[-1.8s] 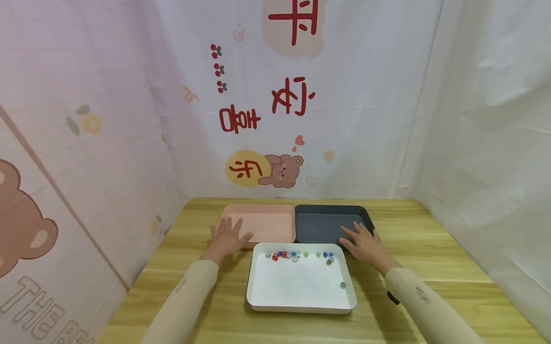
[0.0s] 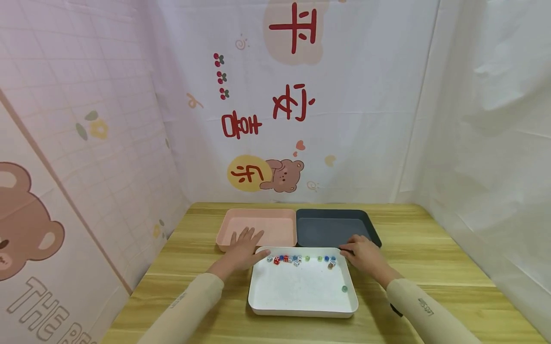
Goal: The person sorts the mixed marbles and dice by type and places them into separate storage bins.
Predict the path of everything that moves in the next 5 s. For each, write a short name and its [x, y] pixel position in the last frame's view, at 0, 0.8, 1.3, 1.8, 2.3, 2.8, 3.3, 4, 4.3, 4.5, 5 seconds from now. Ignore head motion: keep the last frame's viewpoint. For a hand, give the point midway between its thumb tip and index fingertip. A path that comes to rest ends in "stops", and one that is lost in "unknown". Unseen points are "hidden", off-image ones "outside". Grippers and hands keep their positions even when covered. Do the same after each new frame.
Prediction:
white die: [269, 260] [269, 260] [269, 260] [269, 258] [269, 259] [269, 260] [268, 258] [263, 244] [259, 237] [259, 232] [257, 229]
left hand: [266, 243] [270, 253] [272, 260] [270, 261] [270, 262] [269, 263] [270, 261] [264, 249] [261, 241] [261, 237] [258, 233]

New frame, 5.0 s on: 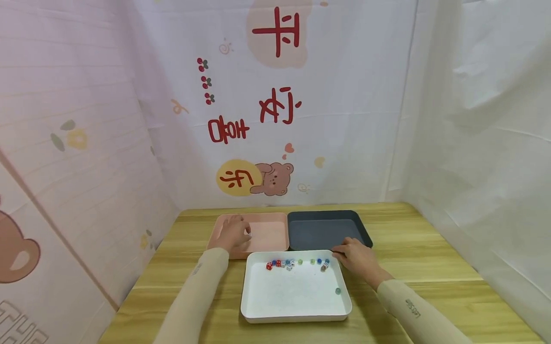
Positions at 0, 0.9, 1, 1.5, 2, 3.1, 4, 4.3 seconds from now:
left hand: [249, 238] [249, 239] [250, 238] [248, 238] [252, 238] [261, 257] [268, 268] [269, 268]

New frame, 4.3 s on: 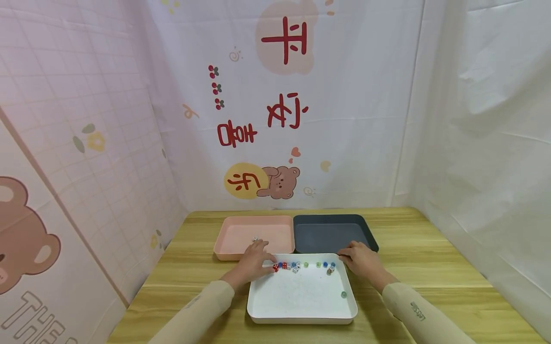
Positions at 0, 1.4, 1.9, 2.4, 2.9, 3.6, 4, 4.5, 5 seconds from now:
red die: [275, 268] [274, 264] [272, 259] [270, 253] [265, 248] [253, 241] [247, 238] [250, 241] [251, 244]
left hand: [275, 269] [274, 267] [272, 263] [270, 257] [265, 251] [252, 244] [246, 241] [248, 243] [252, 242]

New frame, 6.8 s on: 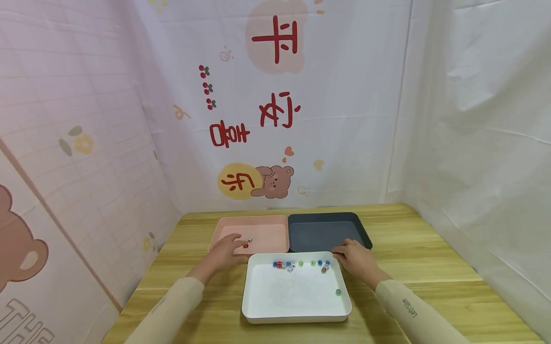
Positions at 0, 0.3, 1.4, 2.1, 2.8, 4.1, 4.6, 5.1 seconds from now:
green glass marble: [338, 292] [338, 292] [338, 292] [338, 292] [338, 292] [335, 286] [326, 273] [324, 255]
left hand: [248, 254] [251, 265] stops
right hand: [335, 256] [335, 256] [335, 255] [335, 256] [330, 267] [336, 291] [328, 277] [326, 258]

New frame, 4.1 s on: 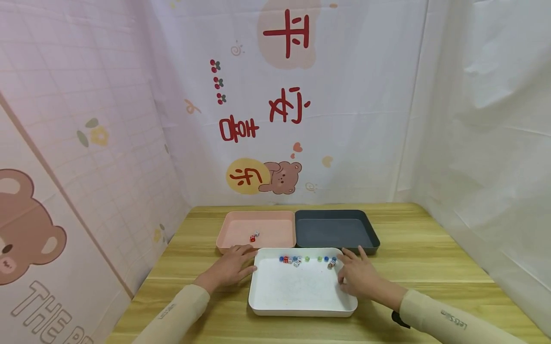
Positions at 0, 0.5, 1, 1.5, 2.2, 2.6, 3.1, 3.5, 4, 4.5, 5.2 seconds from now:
green glass marble: [341, 283] [332, 269] [331, 251] [333, 230] [330, 221] stops
right hand: [343, 288] [335, 273] [333, 255] [335, 234] [333, 224] [335, 224] [341, 223] [338, 224] [334, 224] [328, 237] [327, 264]

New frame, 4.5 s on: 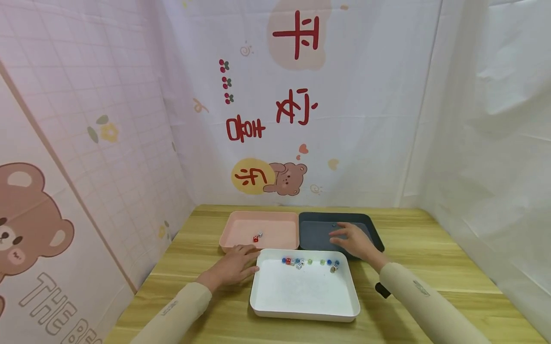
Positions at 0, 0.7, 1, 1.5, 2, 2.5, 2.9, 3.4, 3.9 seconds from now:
brown glass marble: [332, 269] [332, 269] [332, 269] [330, 269] [327, 266] [325, 259] [323, 256] [324, 248] [331, 238]
right hand: [332, 241] [330, 268] [333, 271] [333, 274] [329, 270] [327, 263] [324, 259] [326, 250] [333, 241]

